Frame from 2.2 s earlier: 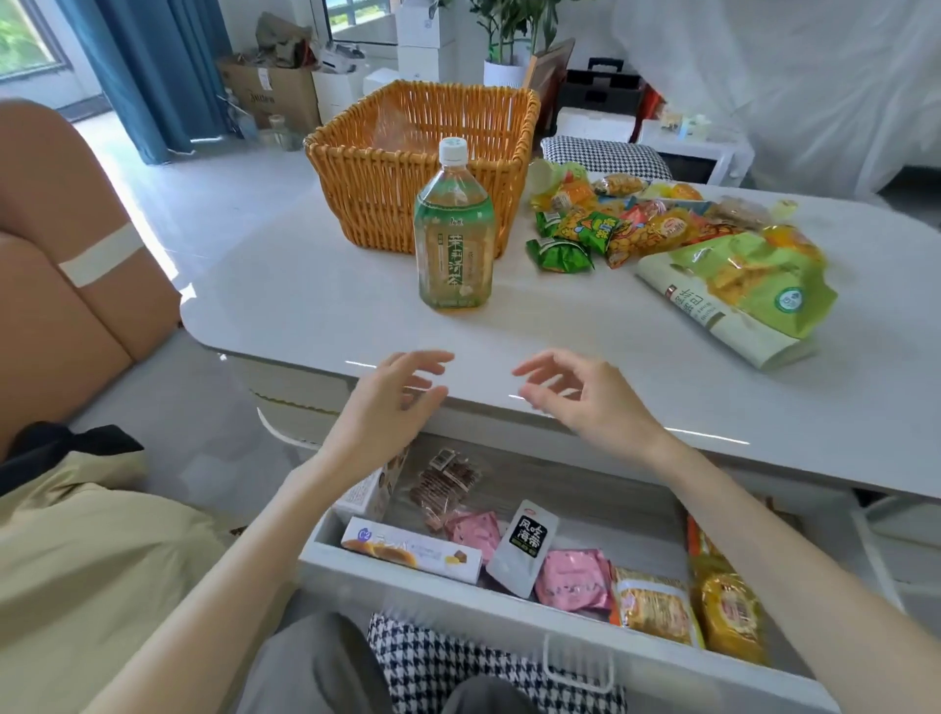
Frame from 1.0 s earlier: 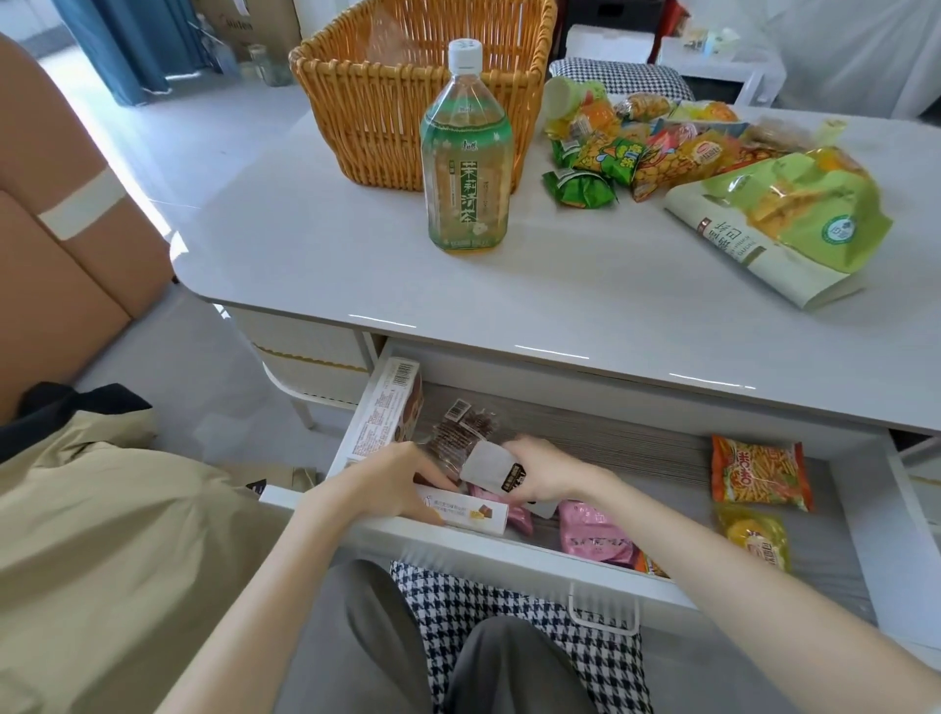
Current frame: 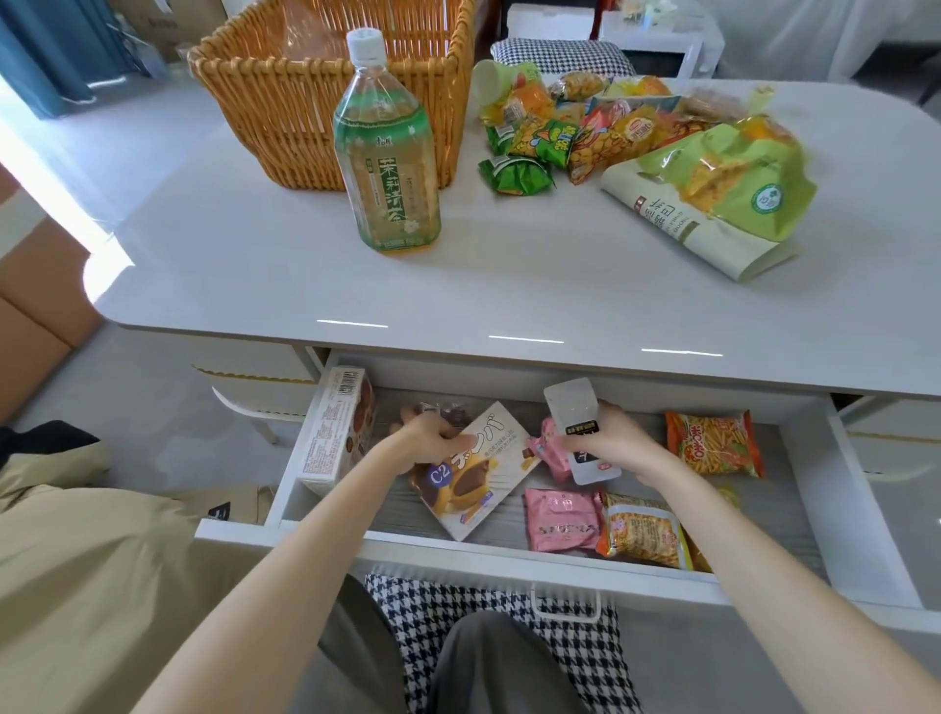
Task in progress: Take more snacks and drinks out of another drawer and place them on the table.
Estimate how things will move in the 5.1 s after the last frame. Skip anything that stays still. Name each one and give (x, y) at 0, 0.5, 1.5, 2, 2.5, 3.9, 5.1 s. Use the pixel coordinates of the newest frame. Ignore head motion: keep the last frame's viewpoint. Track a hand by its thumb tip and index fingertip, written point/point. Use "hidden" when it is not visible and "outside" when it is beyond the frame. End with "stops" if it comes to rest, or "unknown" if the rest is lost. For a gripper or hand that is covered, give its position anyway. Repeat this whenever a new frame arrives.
white chocolate biscuit box: (473, 470) (479, 461) (543, 227) (543, 176) stops
white sachet with black label: (582, 430) (577, 441) (606, 227) (591, 166) stops
pink snack packet: (551, 446) (551, 469) (582, 225) (602, 231) (602, 231) (602, 231) hidden
clear packet of brown snacks: (441, 415) (471, 406) hidden hidden (489, 202) stops
pink snack packet: (562, 520) (562, 520) (562, 520) (562, 520) (562, 520) (560, 454) (526, 296)
orange and white snack bag: (643, 533) (643, 533) (643, 533) (643, 533) (636, 524) (707, 489) (637, 258)
red-orange snack bag: (713, 443) (713, 443) (713, 443) (713, 443) (713, 443) (700, 437) (635, 206)
left hand: (480, 438)/(456, 458) (482, 448)/(475, 427) (509, 193)/(490, 204) (518, 213)/(512, 171) (568, 493)/(571, 449) (553, 462)/(550, 457) (535, 275)/(511, 227)
right hand: (553, 441)/(558, 427) (551, 459)/(548, 419) (588, 218)/(646, 195) (639, 235)/(634, 214) (644, 530)/(633, 486) (710, 521)/(703, 444) (612, 284)/(650, 190)

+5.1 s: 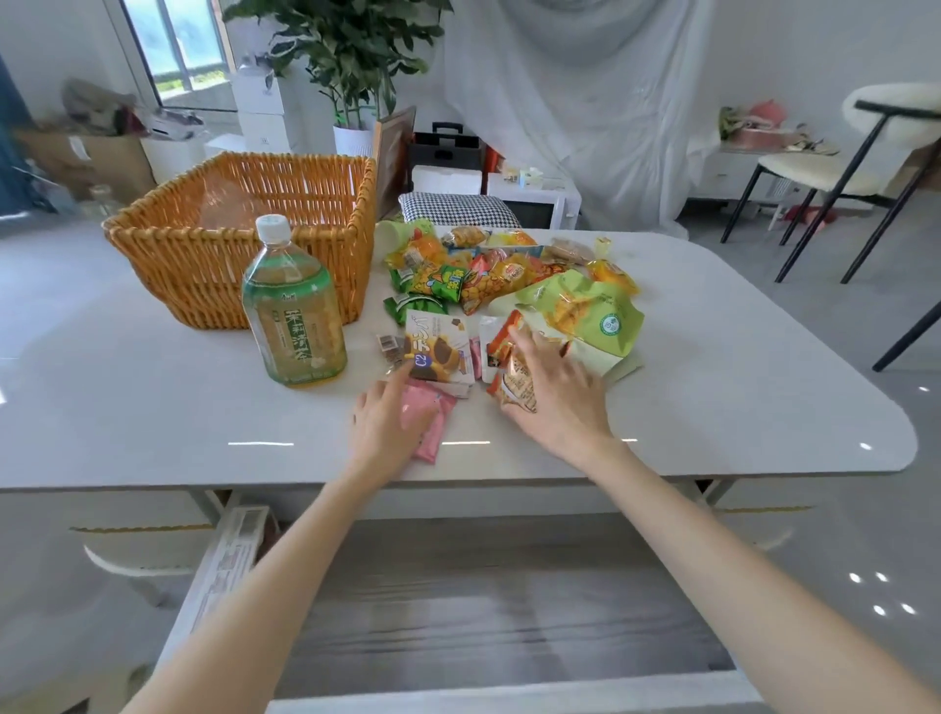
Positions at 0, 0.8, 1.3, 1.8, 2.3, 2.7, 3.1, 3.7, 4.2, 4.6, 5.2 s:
pink snack packet: (428, 418) (436, 371) stops
orange and white snack bag: (516, 380) (488, 356) (499, 332) stops
red-orange snack bag: (510, 337) (499, 294) (513, 301) stops
white cookie box with red pictures: (235, 556) (235, 556) (262, 558) (317, 567) (448, 422) (508, 405) (522, 379) stops
white table drawer: (485, 611) (485, 611) (485, 611) (485, 611) (485, 611) (485, 611) (485, 611) (485, 611) (480, 569) (472, 517) (489, 526)
left hand: (433, 399)/(409, 359) (432, 352)/(416, 318) (257, 558)/(240, 518) (262, 610)/(272, 550) (367, 431)/(368, 375) (483, 437)/(491, 392) (483, 402)/(492, 363) outside/(404, 615) (397, 599)/(361, 485) (368, 506)/(378, 450) (385, 497)/(385, 446)
right hand: (498, 403)/(516, 328) (469, 318)/(484, 290) (370, 502)/(363, 487) (361, 573)/(348, 524) (477, 421)/(482, 404) (531, 371)/(545, 360) (531, 400)/(540, 358) (528, 700)/(515, 601) (505, 600)/(520, 488) (533, 495)/(495, 448) (531, 489)/(493, 448)

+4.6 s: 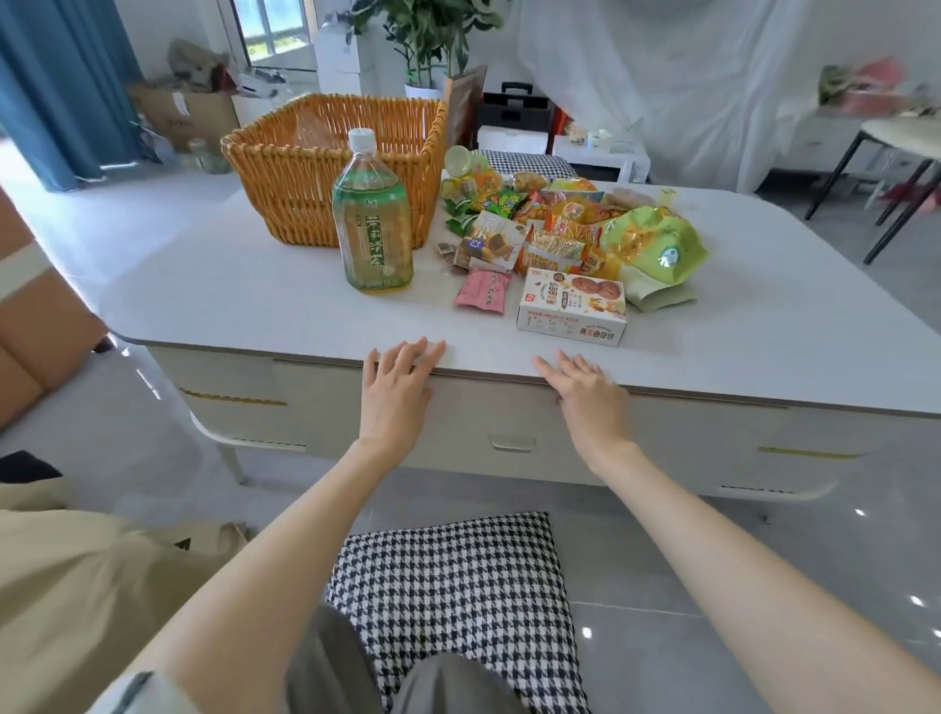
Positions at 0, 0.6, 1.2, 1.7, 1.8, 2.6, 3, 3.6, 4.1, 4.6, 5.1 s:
left hand: (423, 393)/(436, 345) (441, 374)/(442, 338) outside outside outside outside outside outside outside outside outside
right hand: (570, 401)/(539, 356) (569, 382)/(538, 348) outside outside outside outside outside outside outside outside outside

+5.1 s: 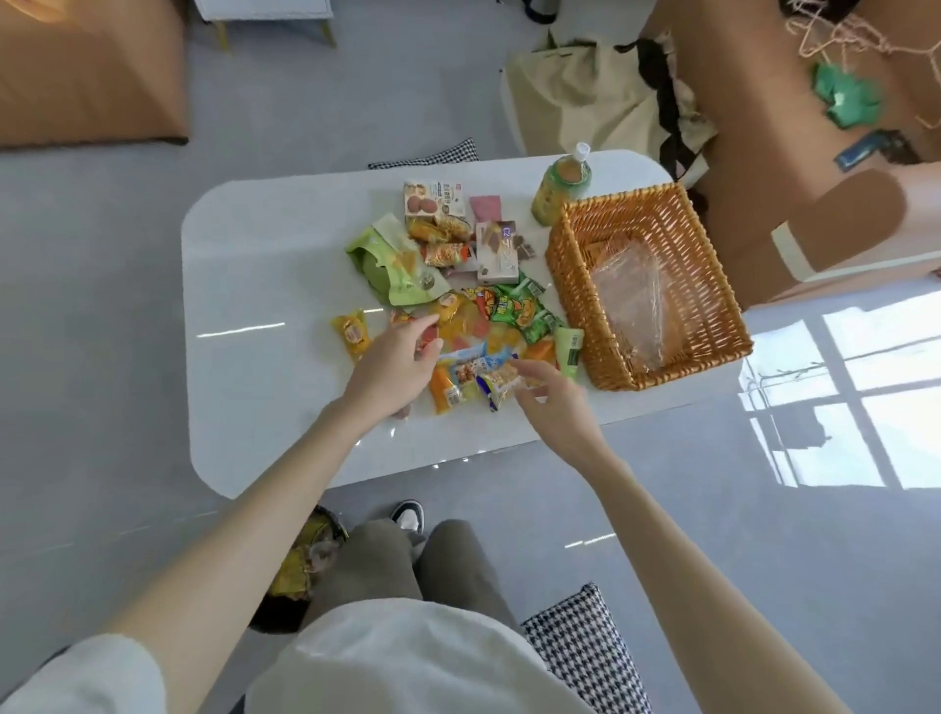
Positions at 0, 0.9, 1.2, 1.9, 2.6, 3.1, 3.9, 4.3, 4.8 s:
small green drink bottle: (568, 353) (568, 353) (568, 353) (568, 353) (568, 353) (543, 372) (452, 440) (412, 429) (312, 386)
left hand: (442, 336)/(438, 308) (465, 328)/(462, 304) (467, 330)/(463, 304) (561, 374)/(560, 343) (600, 374)/(596, 342) (564, 382)/(545, 343) (435, 419)/(406, 407) (412, 439)/(389, 407) (327, 387)/(303, 375)
right hand: (521, 387)/(511, 361) (494, 332)/(486, 314) (493, 330)/(486, 312) (618, 364)/(616, 351) (640, 345)/(633, 333) (608, 324)/(601, 306) (479, 473)/(474, 450) (435, 426)/(423, 406) (386, 384)/(373, 362)

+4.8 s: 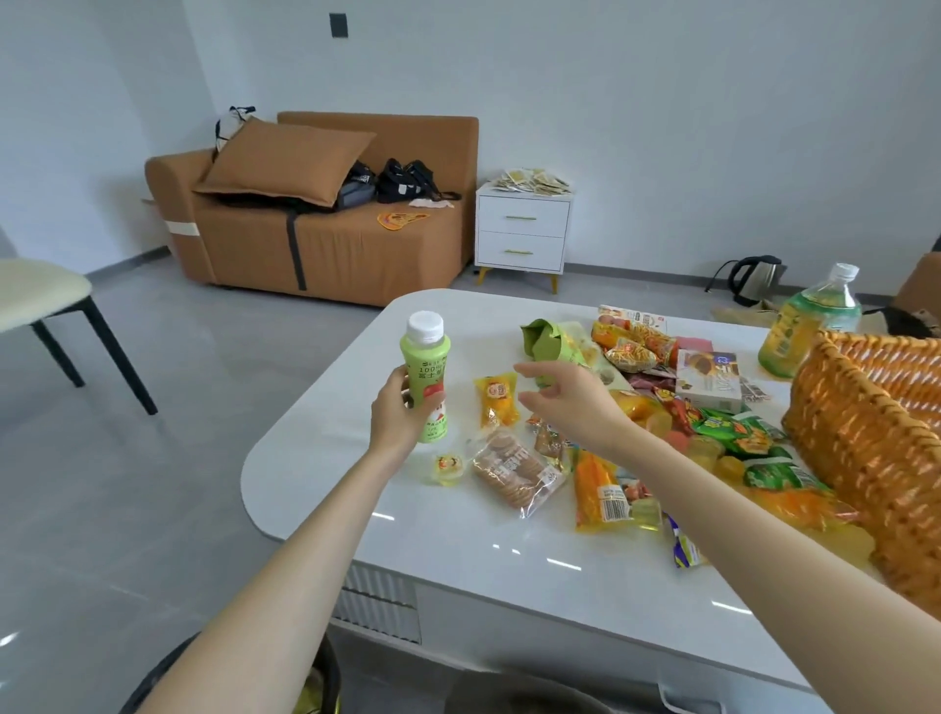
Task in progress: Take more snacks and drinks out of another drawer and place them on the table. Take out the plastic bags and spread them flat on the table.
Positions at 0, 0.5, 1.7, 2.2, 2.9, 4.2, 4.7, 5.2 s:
small green drink bottle: (426, 377) (453, 371) stops
left hand: (442, 393)/(424, 373) (465, 383)/(450, 364) (917, 405)/(862, 360) outside outside/(933, 412) outside/(933, 414) outside/(932, 415) outside
right hand: (523, 386)/(516, 356) (549, 396)/(541, 367) outside outside outside outside outside outside

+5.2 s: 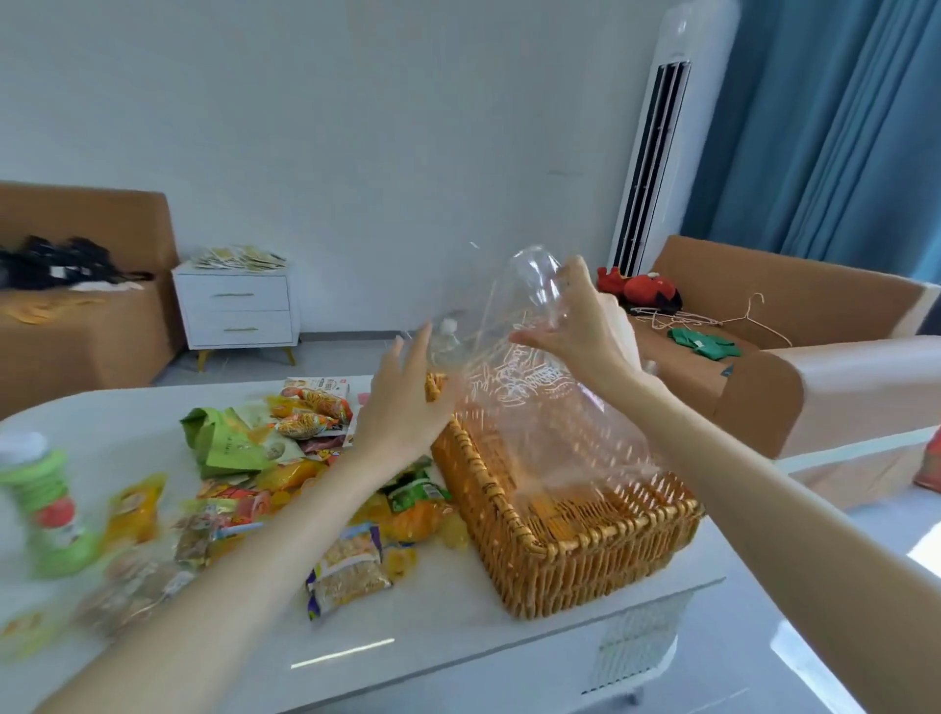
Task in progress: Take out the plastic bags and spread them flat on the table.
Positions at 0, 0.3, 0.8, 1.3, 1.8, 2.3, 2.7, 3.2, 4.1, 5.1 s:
clear plastic bag: (537, 375) (366, 395) outside outside outside outside outside outside outside outside
left hand: (464, 367)/(427, 311) (288, 349)/(214, 248) outside outside outside outside outside outside outside outside
right hand: (506, 334)/(555, 283) (335, 302)/(409, 255) outside outside (22, 619)/outside outside outside outside outside outside

